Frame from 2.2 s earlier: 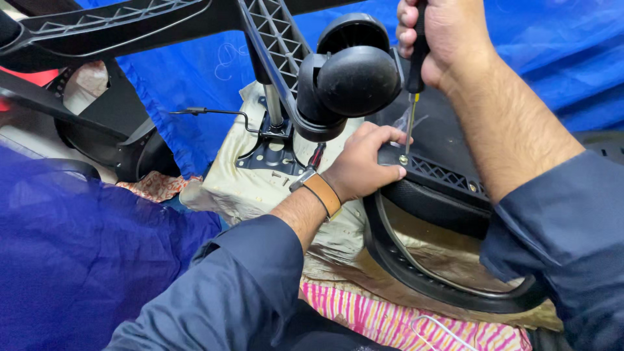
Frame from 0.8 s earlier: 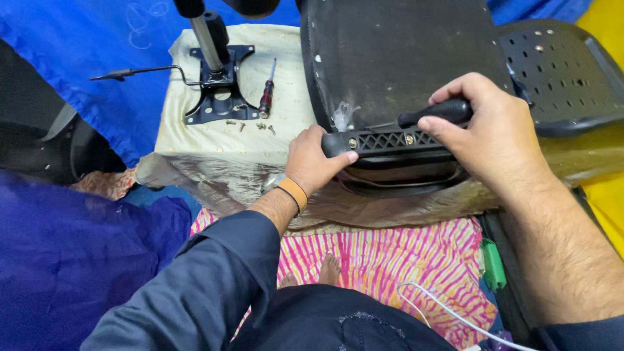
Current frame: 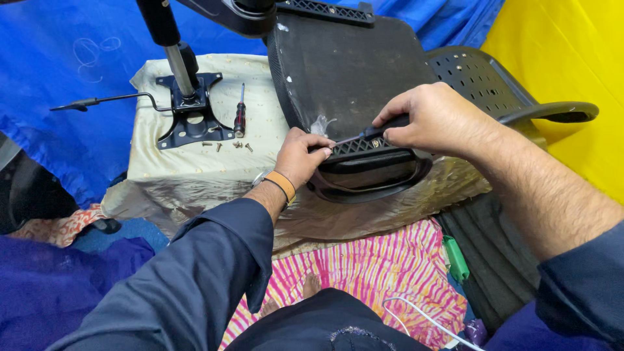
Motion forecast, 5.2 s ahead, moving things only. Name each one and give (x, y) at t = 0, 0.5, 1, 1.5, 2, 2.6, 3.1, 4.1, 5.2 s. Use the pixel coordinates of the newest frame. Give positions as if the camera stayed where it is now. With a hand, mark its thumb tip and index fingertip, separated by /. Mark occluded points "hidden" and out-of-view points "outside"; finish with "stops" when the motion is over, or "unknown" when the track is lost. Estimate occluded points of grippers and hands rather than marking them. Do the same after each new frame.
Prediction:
black-handled screwdriver: (374, 131) (374, 127) (372, 137) (365, 138) (365, 145) (362, 143) (360, 138) (354, 147) (354, 147)
left hand: (328, 153)/(330, 143) (330, 154)/(322, 151) (330, 156)/(333, 139) (330, 156)/(330, 148) (331, 159)/(312, 161) (330, 160)/(311, 156) (330, 160)/(317, 161) stops
right hand: (391, 136)/(381, 122) (393, 135)/(381, 121) (390, 141)/(377, 130) (376, 145)/(367, 136) (382, 153)/(368, 142) (378, 149)/(367, 140) (379, 145)/(364, 135) (370, 152)/(363, 144) (367, 154)/(370, 149)

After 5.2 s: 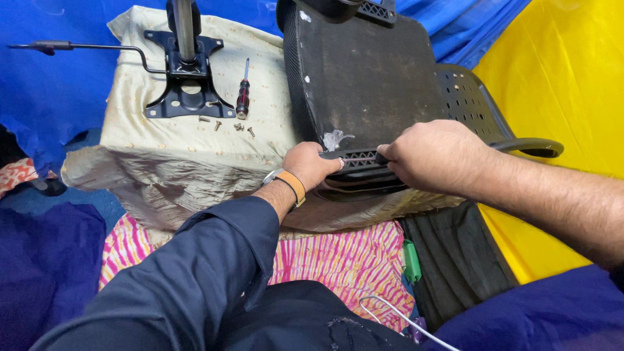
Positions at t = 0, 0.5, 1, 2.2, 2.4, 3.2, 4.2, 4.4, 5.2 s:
right hand: (395, 167)/(395, 162) (398, 165)/(400, 148) (402, 172)/(397, 165) (402, 169)/(401, 162) (392, 166)/(400, 164) (399, 164)/(410, 160) (391, 160)/(409, 174) (395, 168)/(404, 152) (398, 161)/(401, 163)

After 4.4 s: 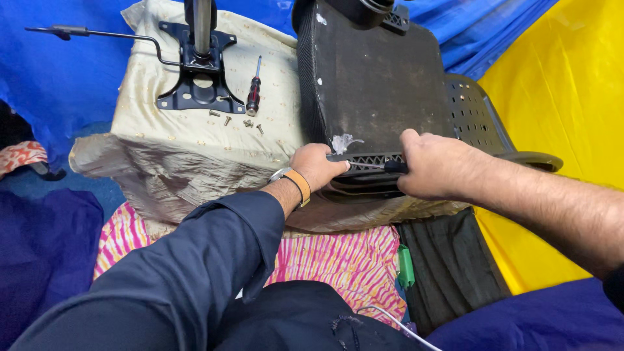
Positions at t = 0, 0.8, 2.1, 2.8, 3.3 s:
black-handled screwdriver: (393, 167) (392, 165) (383, 161) (378, 170) (385, 168)
right hand: (401, 174)/(411, 159) (405, 168)/(407, 169) (389, 164)/(401, 172) (398, 183)/(394, 178) (386, 176)/(402, 185)

